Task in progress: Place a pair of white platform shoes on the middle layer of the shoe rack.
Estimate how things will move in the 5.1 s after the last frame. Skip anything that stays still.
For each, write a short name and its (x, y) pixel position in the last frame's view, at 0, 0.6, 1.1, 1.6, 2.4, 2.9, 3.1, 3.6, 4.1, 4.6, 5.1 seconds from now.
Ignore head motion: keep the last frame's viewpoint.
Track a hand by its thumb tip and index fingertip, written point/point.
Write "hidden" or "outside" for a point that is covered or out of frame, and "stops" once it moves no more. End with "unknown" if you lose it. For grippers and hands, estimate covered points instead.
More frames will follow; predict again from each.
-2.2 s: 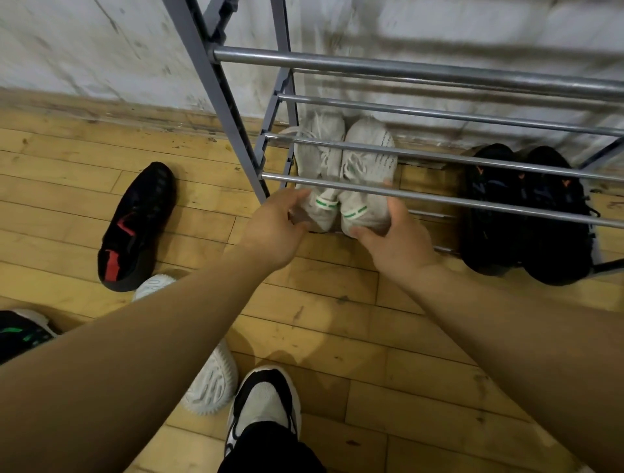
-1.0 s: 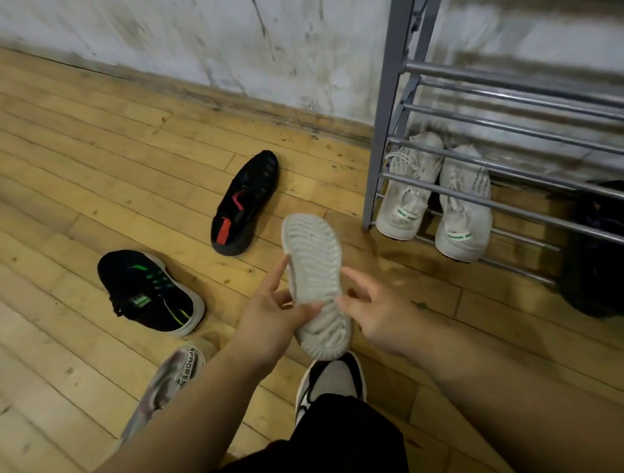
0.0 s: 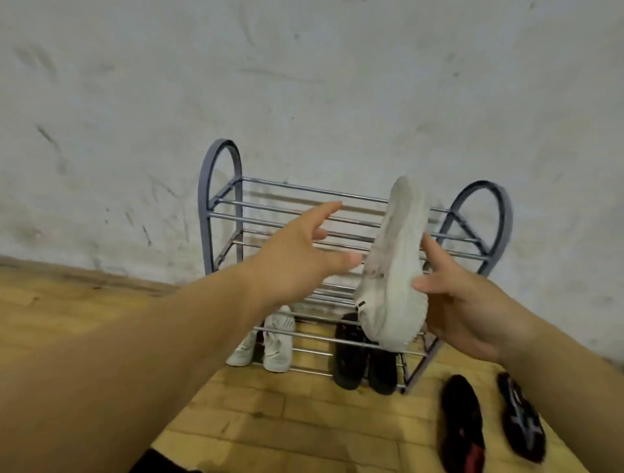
white platform shoe: (395, 265) (407, 261) (411, 277) (581, 361) outside outside outside outside outside (337, 201) (330, 218)
white platform shoe: hidden hidden hidden hidden outside outside outside outside (608, 413) (433, 220) (385, 233)
left hand: (367, 257)/(347, 195) (388, 299)/(386, 238) (403, 310)/(397, 243) (590, 393)/(558, 305) outside outside outside outside (613, 345)/(575, 276) (328, 224)/(307, 182) (327, 236)/(308, 207)
right hand: (407, 287)/(396, 223) (422, 292)/(430, 231) (424, 300)/(420, 252) (588, 383)/(573, 326) outside outside outside outside outside (482, 219)/(492, 201) (396, 246)/(417, 228)

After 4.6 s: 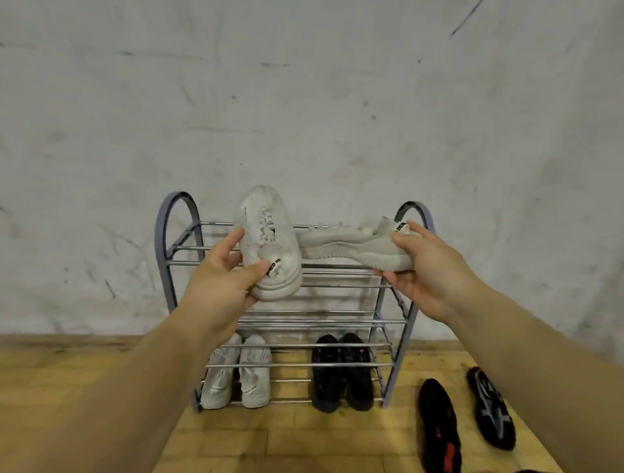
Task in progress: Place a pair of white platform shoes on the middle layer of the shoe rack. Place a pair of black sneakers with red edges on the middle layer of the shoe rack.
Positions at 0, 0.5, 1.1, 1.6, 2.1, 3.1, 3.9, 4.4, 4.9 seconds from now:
white platform shoe: (269, 242) (276, 258) (275, 261) (277, 302) (314, 391) (329, 337) (332, 335) (331, 340) (331, 340)
white platform shoe: (356, 246) (326, 264) (322, 268) (338, 303) (367, 388) (360, 334) stops
left hand: (265, 261)/(246, 228) (275, 269)/(258, 245) (289, 282)/(263, 248) (290, 331)/(270, 272) (341, 419)/(304, 359) (338, 361)/(325, 329) (351, 373)/(325, 334) (377, 416)/(355, 374) (400, 435)/(382, 405)
right hand: (392, 240)/(402, 223) (335, 270)/(354, 251) (338, 278)/(348, 257) (360, 318)/(345, 266) (384, 401)/(363, 357) (368, 361)/(370, 330) (365, 359)/(367, 338) (455, 402)/(456, 374) (438, 468)/(439, 431)

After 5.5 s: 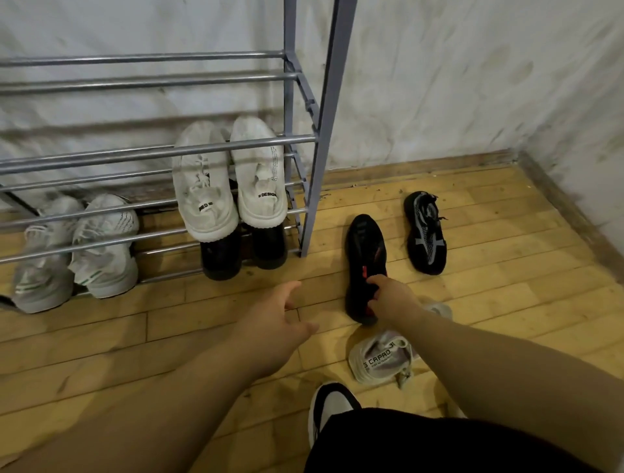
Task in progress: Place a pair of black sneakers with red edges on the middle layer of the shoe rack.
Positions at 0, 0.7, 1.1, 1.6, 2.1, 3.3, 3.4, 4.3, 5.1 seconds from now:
black sneaker with red accents: (365, 267) (398, 307) (420, 342) (442, 347) (463, 345) hidden hidden outside outside
beige sneaker: (495, 404) (495, 404) (525, 400) (530, 383) (521, 435) hidden hidden hidden hidden
left hand: (318, 319)/(299, 273) (416, 310)/(419, 245) (436, 345)/(421, 276) (449, 350)/(430, 276) (479, 349)/(461, 259) unknown
right hand: (371, 301)/(368, 278) (448, 269)/(443, 251) (451, 386)/(495, 378) (595, 424)/(616, 432) (580, 452)/(585, 426) unknown

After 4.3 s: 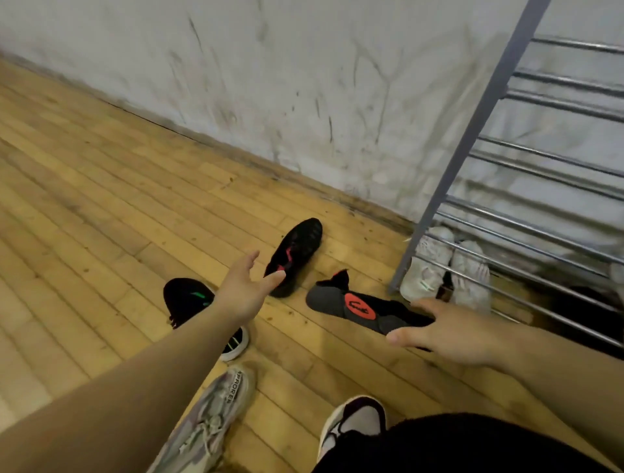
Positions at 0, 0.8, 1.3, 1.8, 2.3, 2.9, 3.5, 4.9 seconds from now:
black sneaker with red accents: (369, 307) (387, 358) (403, 361) (457, 373) outside outside outside outside
black sneaker with red accents: (293, 256) (297, 321) (297, 325) (340, 344) outside outside outside (573, 357)
left hand: (284, 266)/(257, 248) (315, 377)/(309, 327) (300, 368)/(300, 332) (354, 319)/(368, 298) outside outside outside outside/(598, 370)
right hand: (381, 332)/(403, 299) (398, 371)/(400, 326) (354, 361)/(367, 333) (502, 369)/(468, 353) outside outside outside outside

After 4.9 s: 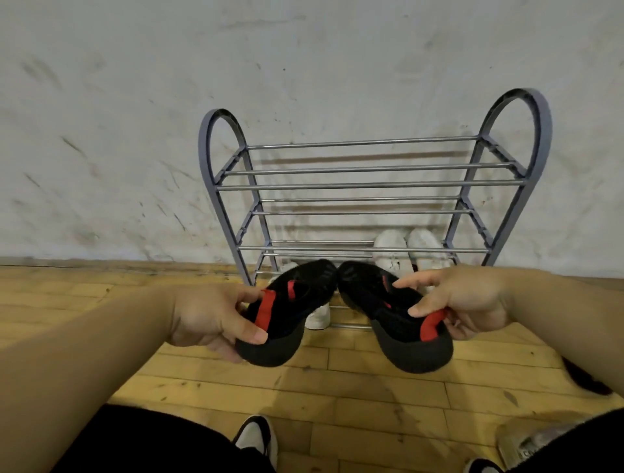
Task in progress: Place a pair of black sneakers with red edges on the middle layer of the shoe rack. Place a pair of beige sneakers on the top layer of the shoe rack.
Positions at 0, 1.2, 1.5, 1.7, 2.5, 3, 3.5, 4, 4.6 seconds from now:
black sneaker with red accents: (395, 314) (311, 265) stops
black sneaker with red accents: (287, 310) (274, 266) (276, 259) stops
beige sneaker with black badge: hidden hidden hidden hidden outside outside outside (178, 252) (469, 246)
left hand: (262, 350)/(279, 310) (276, 297)/(260, 266) (207, 346)/(186, 317) (122, 398)/(97, 370) outside outside outside (150, 215)/(158, 209) (496, 257)/(428, 215)
right hand: (412, 315)/(391, 285) (304, 273)/(320, 259) (249, 316)/(263, 292) (148, 338)/(160, 304) outside/(85, 470) outside/(78, 471) outside (235, 191)/(222, 189) (506, 226)/(490, 219)

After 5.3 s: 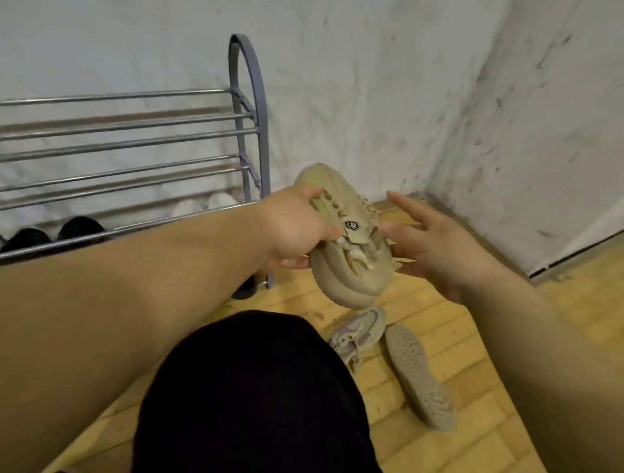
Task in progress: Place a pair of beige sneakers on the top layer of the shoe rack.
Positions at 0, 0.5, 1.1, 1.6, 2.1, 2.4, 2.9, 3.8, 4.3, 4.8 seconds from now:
beige sneaker with black badge: (343, 235) (367, 280) (379, 265) (369, 268) (368, 268) (370, 268) (373, 262) (1, 142) outside outside
beige sneaker: (419, 376) (420, 375) (410, 371) (426, 358) (420, 370) (419, 367) (415, 370) (113, 23) (88, 115) (90, 110)
left hand: (338, 234)/(322, 189) (364, 277)/(353, 237) (375, 261)/(366, 226) (364, 263)/(356, 228) (366, 262)/(358, 228) (366, 263)/(358, 231) (370, 258)/(361, 225) (45, 161)/outside (10, 149)/outside (89, 172)/(17, 111)
right hand: (377, 226)/(384, 193) (416, 385)/(434, 361) (419, 414)/(435, 378) (454, 374)/(454, 379) (397, 412)/(428, 385) (393, 404)/(423, 372) (403, 385)/(411, 360) (223, 139)/(201, 72) (140, 161)/(161, 114) (133, 166)/(165, 103)

